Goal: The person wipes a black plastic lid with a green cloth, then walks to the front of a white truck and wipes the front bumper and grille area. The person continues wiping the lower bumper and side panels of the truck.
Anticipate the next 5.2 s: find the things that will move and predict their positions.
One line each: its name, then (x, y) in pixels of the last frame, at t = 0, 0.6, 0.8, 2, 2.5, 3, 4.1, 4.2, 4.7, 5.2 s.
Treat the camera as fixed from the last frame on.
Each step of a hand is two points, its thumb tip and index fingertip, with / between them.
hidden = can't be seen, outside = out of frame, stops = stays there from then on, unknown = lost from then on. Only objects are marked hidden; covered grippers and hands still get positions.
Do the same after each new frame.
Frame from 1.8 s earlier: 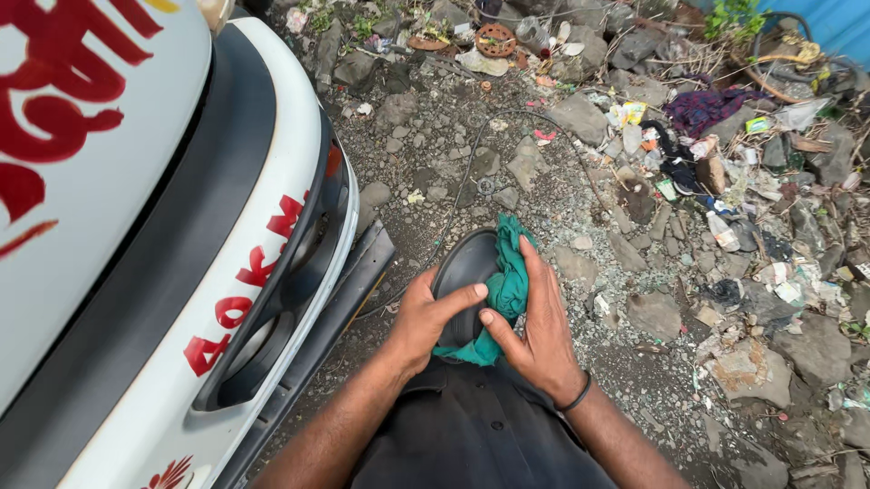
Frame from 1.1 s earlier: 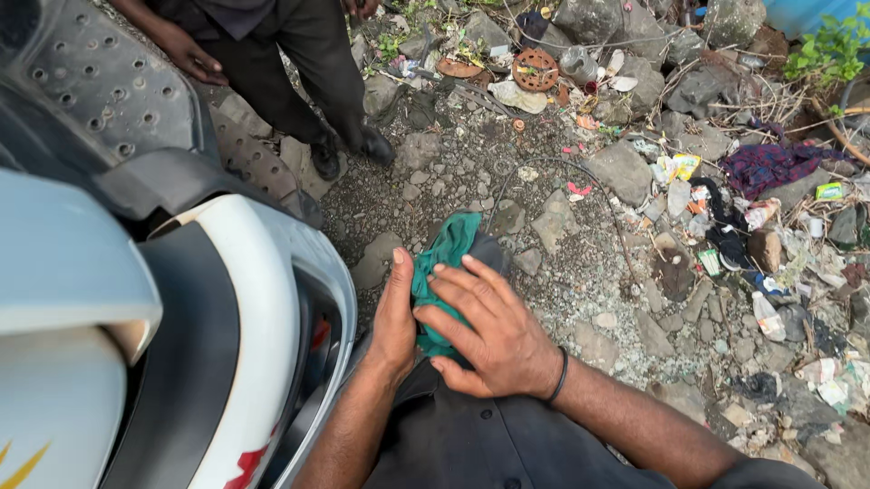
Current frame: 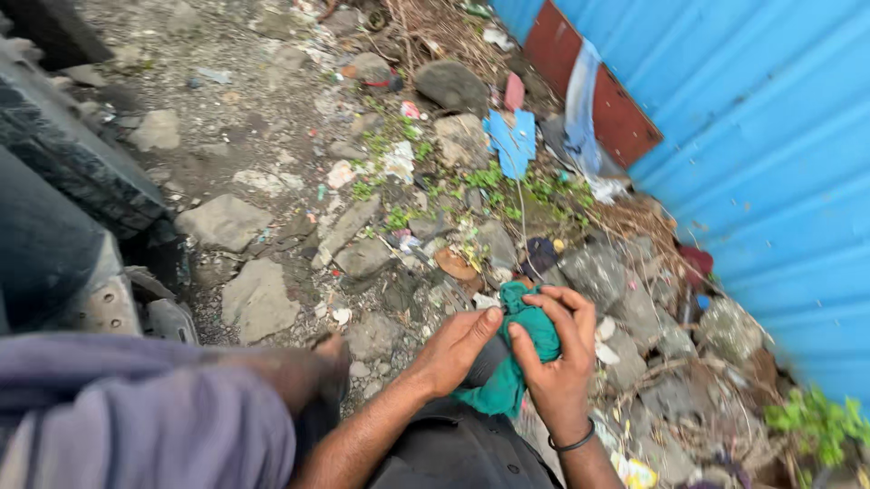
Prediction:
round black plastic lid: (489, 360) (308, 222) (275, 188) outside outside outside outside outside outside outside
green cloth: (519, 346) (336, 192) (307, 153) outside outside outside outside outside outside outside
left hand: (492, 315)/(499, 333) (295, 222)/(310, 229) (262, 185)/(277, 195) outside outside outside outside outside outside outside
right hand: (514, 327)/(531, 298) (315, 175)/(308, 161) (288, 147)/(278, 138) outside outside outside outside outside outside outside

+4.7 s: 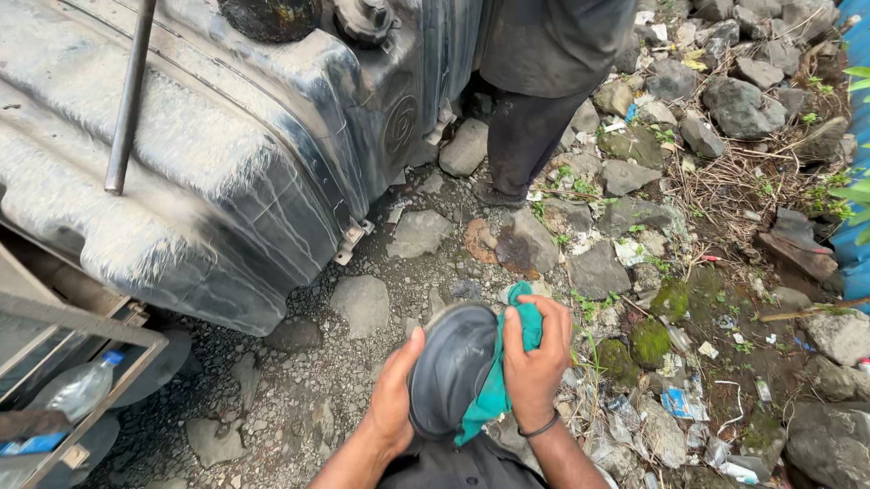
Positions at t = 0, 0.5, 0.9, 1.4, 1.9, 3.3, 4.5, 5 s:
round black plastic lid: (455, 369) (428, 190) (442, 148) (495, 92) (498, 75) (494, 104) (462, 56) (478, 71)
green cloth: (507, 360) (416, 207) (426, 141) (511, 55) (498, 49) (483, 95) (491, 125) (502, 49)
left hand: (414, 339)/(448, 340) (371, 168)/(417, 172) (399, 131)/(434, 151) (472, 82)/(489, 102) (461, 71)/(488, 82) (449, 100)/(480, 112) (439, 59)/(454, 60) (465, 73)/(478, 78)
right hand: (512, 312)/(524, 301) (416, 210)/(418, 195) (421, 145)/(419, 118) (499, 36)/(504, 24) (497, 62)/(495, 47) (488, 109)/(483, 93) (480, 113)/(478, 114) (501, 38)/(499, 26)

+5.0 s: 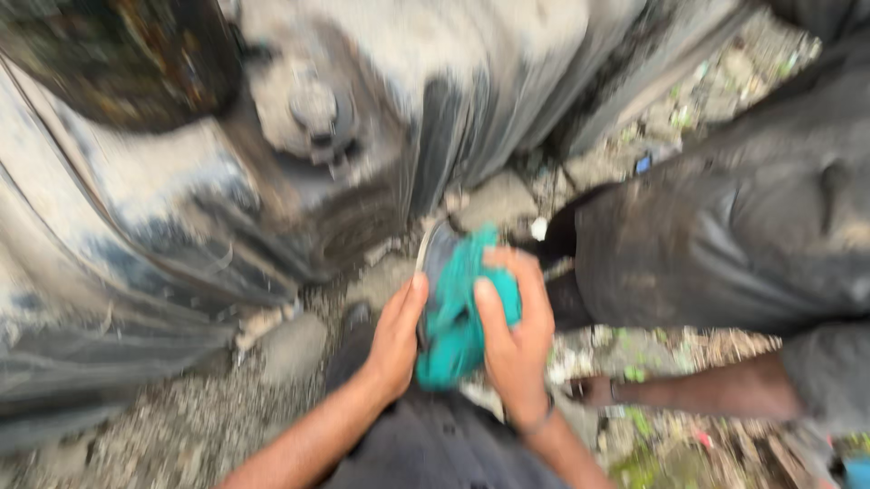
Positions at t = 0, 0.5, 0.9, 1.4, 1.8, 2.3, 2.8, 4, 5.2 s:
round black plastic lid: (443, 278) (438, 266) (436, 270) (445, 287) (455, 299) (437, 308) (433, 242) (438, 294) (423, 263)
green cloth: (469, 308) (430, 342) (494, 322) (513, 275) (463, 318) (504, 277) (441, 351) (482, 272) (452, 310)
left hand: (413, 285)/(444, 279) (356, 255)/(414, 247) (350, 248)/(406, 239) (385, 272)/(405, 287) (400, 280)/(440, 304) (378, 267)/(419, 280) (381, 254)/(422, 248) (375, 265)/(421, 261) (347, 249)/(397, 235)
right hand: (476, 289)/(485, 261) (425, 361)/(413, 352) (496, 336)/(503, 317) (519, 295)/(513, 255) (435, 353)/(416, 339) (510, 291)/(491, 265) (448, 331)/(445, 310) (488, 291)/(487, 264) (456, 332)/(448, 310)

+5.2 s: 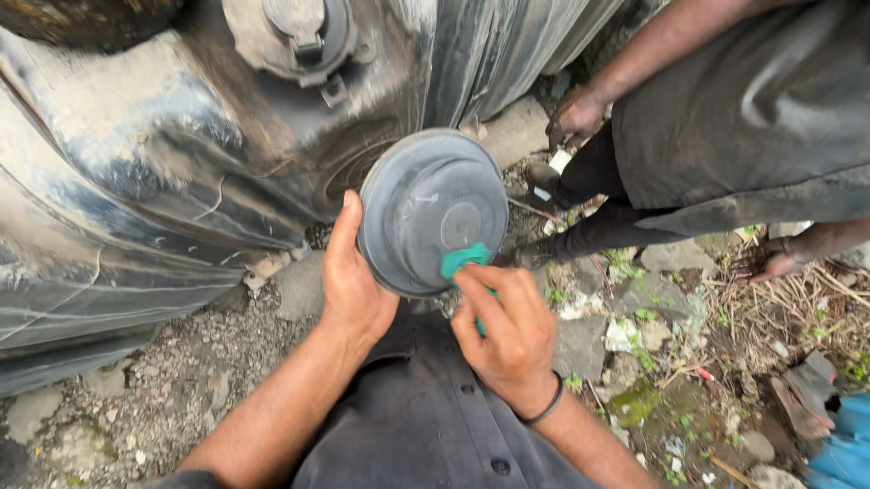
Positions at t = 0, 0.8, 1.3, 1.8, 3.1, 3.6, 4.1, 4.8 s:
round black plastic lid: (434, 212) (444, 242) (460, 263) (457, 298) (460, 278) (451, 297) (455, 275) (433, 214)
green cloth: (468, 269) (456, 291) (512, 253) (488, 271) (521, 246) (517, 250) (532, 247) (443, 321)
left hand: (343, 196)/(402, 178) (361, 219)/(415, 210) (401, 243)/(440, 259) (416, 262)/(434, 297) (424, 246)/(455, 254) (422, 251)/(456, 273) (391, 235)/(436, 245) (360, 205)/(407, 185)
right hand: (471, 293)/(463, 270) (448, 313)/(444, 296) (505, 259)/(506, 249) (466, 270)/(485, 249) (503, 227)/(509, 217) (436, 303)/(432, 291) (513, 232)/(523, 229) (428, 327)/(431, 304)

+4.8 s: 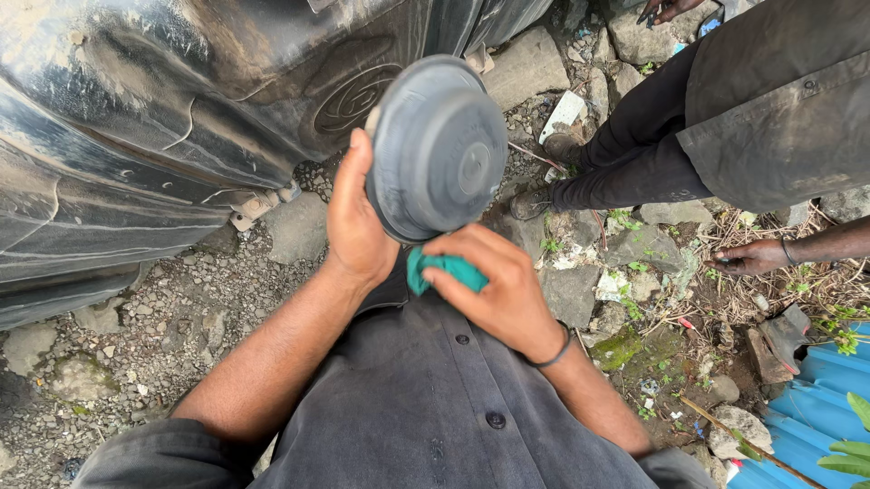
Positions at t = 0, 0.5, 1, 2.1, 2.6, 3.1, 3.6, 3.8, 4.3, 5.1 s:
round black plastic lid: (436, 149) (483, 207) (475, 217) (455, 225) (423, 156) (458, 200) (447, 194) (457, 200) (426, 172) (467, 174)
green cloth: (444, 270) (517, 235) (488, 245) (537, 205) (465, 260) (469, 207) (513, 212) (479, 242) (491, 235) (511, 245)
left hand: (352, 135)/(406, 113) (421, 187)/(459, 187) (415, 188)/(472, 202) (386, 176)/(440, 178) (331, 128)/(398, 105) (407, 167)/(447, 158) (359, 153)/(412, 146) (382, 154)/(429, 152) (334, 140)/(389, 120) (383, 159)/(398, 154)
right hand: (428, 276)/(432, 252) (446, 261)/(437, 246) (449, 256)/(435, 241) (518, 178)/(525, 170) (448, 239)/(462, 229) (465, 202)/(477, 168) (511, 202)/(511, 184) (442, 260)/(424, 245) (490, 213)/(493, 198) (517, 207)/(519, 183)

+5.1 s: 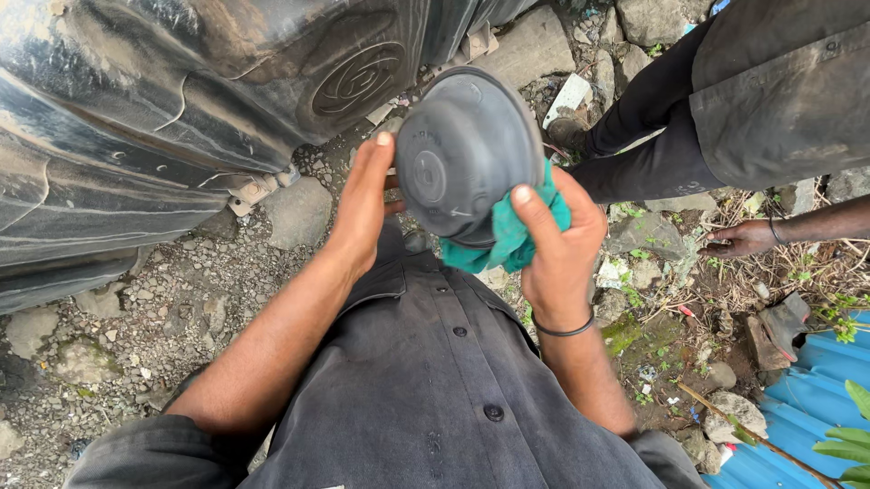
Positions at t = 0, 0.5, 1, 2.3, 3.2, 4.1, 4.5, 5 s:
round black plastic lid: (469, 156) (446, 159) (437, 189) (441, 175) (452, 203) (424, 173) (444, 175) (443, 189)
green cloth: (514, 231) (453, 254) (481, 244) (455, 223) (486, 170) (546, 169) (494, 162) (450, 189)
left hand: (382, 141)/(398, 137) (379, 124)/(448, 127) (389, 146)/(445, 145) (387, 146)/(430, 121) (411, 143)/(468, 167) (359, 124)/(433, 130) (415, 138)/(453, 153) (394, 132)/(454, 152)
right hand: (521, 192)/(523, 166) (423, 260)/(434, 216) (465, 229)/(460, 204) (452, 254)/(457, 207) (483, 206)/(469, 169) (568, 175)/(574, 149) (518, 159)/(512, 142) (466, 233)/(436, 209)

